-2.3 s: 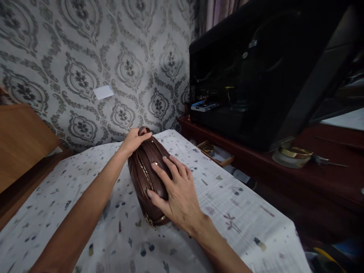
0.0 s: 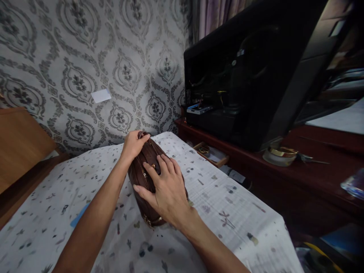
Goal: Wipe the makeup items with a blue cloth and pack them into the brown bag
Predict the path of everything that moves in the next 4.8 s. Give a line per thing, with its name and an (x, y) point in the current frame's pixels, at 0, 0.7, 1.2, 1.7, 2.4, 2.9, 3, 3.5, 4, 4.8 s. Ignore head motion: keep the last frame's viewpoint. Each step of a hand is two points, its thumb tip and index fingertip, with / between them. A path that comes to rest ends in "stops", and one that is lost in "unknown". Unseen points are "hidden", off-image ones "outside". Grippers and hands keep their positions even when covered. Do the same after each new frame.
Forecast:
left hand: (150, 136)/(144, 141) (149, 139)/(144, 145) (143, 146)/(137, 149) (138, 152)/(134, 159) (158, 178)/(157, 165) (152, 167)/(153, 172) (160, 172)/(158, 173) (176, 197)/(177, 182) (176, 196)/(176, 183) (141, 160)/(139, 150)
right hand: (134, 184)/(145, 163) (137, 185)/(148, 162) (141, 181)/(151, 161) (141, 181)/(151, 161) (169, 162)/(161, 157) (164, 162)/(159, 153) (161, 157)/(156, 147) (153, 141)/(151, 149) (153, 142)/(154, 151) (149, 157)/(151, 153)

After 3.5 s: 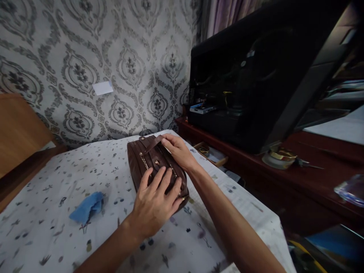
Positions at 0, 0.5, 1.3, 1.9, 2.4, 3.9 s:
left hand: (180, 194)/(181, 179) (181, 193)/(180, 180) (146, 156)/(143, 145) (143, 148)/(141, 151) (146, 155)/(145, 159) (149, 166)/(150, 159)
right hand: (160, 137)/(156, 145) (160, 138)/(159, 147) (155, 153)/(156, 149) (145, 174)/(154, 142) (144, 175)/(157, 140) (164, 146)/(166, 156)

